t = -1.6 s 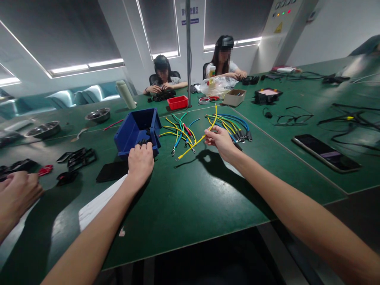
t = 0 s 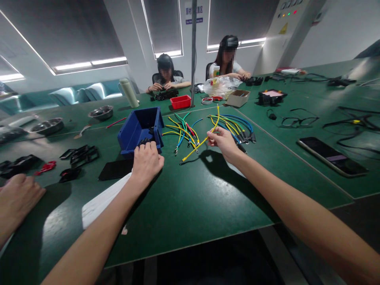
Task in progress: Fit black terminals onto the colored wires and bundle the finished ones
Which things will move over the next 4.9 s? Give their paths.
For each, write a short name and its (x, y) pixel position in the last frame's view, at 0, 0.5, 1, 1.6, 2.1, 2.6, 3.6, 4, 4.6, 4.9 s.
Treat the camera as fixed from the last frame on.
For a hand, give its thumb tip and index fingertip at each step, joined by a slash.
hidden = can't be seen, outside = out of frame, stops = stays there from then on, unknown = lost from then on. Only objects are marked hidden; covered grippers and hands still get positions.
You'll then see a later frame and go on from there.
black terminal sleeve: hidden hidden hidden (159, 150) (176, 160) (176, 163) (174, 162) (172, 160) stops
left hand: (159, 154)/(155, 147) (158, 149)/(154, 147) (157, 150)/(158, 150) (160, 152)/(161, 150) (177, 162)/(179, 161) (180, 163)/(181, 164) (182, 162)/(182, 161) (180, 160)/(180, 158) (179, 159)/(178, 156) (180, 159)/(177, 155)

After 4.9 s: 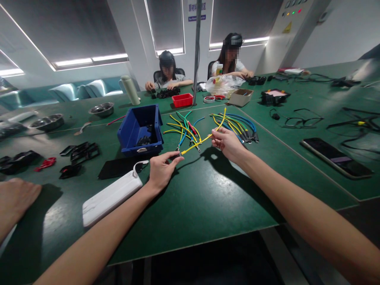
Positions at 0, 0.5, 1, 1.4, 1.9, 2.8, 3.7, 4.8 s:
yellow-green wire: (212, 135) (212, 135) (210, 137) (204, 143) (203, 143) (213, 143) (215, 141) (228, 140)
black terminal sleeve: (175, 157) (175, 157) (174, 157) (174, 159) (175, 159) (186, 161) (189, 158) (189, 156)
left hand: (182, 158)/(180, 154) (182, 158)/(180, 154) (182, 158)/(180, 153) (183, 159)/(181, 156) (184, 159)/(182, 157) (186, 166)/(190, 161) (188, 161)/(189, 162) (186, 158)/(187, 159)
right hand: (211, 132)/(215, 132) (210, 133)/(214, 133) (209, 134)/(212, 134) (202, 141)/(204, 141) (201, 142)/(203, 142) (192, 160)/(193, 158) (194, 155)/(196, 154) (192, 157)/(196, 155)

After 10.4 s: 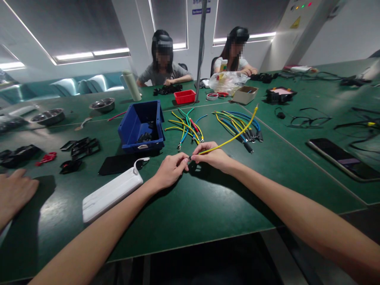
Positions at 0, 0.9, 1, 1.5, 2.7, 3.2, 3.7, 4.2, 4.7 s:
yellow-green wire: (230, 140) (232, 141) (232, 141) (229, 142) (226, 144) (217, 133) (218, 132) (216, 134) (223, 121)
black terminal sleeve: (191, 158) (191, 157) (191, 157) (193, 160) (191, 156) (192, 152) (192, 153) (191, 154) (198, 150)
right hand: (192, 159)/(194, 158) (192, 158)/(194, 155) (192, 158)/(194, 155) (193, 157)/(194, 157) (192, 160)/(193, 155) (193, 152)/(194, 151) (193, 152)/(194, 152) (192, 153)/(193, 153) (198, 147)/(196, 139)

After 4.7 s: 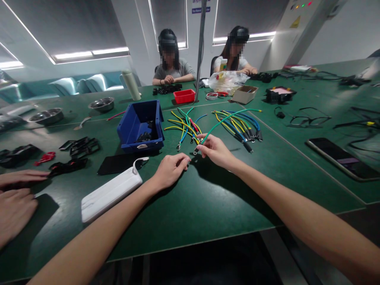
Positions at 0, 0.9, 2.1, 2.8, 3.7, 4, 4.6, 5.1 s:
yellow-green wire: (222, 121) (215, 98) (215, 110) (216, 113) (218, 120) stops
black terminal sleeve: (197, 150) (216, 135) (225, 135) (225, 134) (227, 135) hidden hidden hidden
right hand: (197, 147)/(196, 139) (215, 139)/(213, 136) (223, 138)/(225, 136) (222, 137)/(226, 136) (227, 135)/(231, 136) (229, 135)/(233, 135) (230, 135)/(234, 133) (230, 135)/(235, 133)

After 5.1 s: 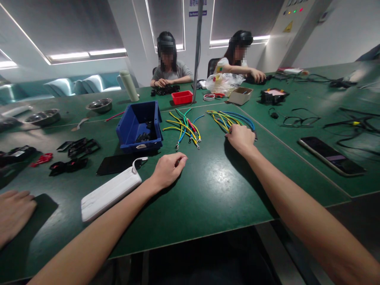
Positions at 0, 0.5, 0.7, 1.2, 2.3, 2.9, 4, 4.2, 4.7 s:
left hand: (185, 160)/(187, 162) (170, 150)/(166, 140) (167, 148)/(159, 135) (162, 145)/(155, 143) (165, 145)/(155, 145) (164, 143)/(154, 143) (158, 141)/(157, 141) (159, 142)/(158, 141) (162, 143)/(161, 143)

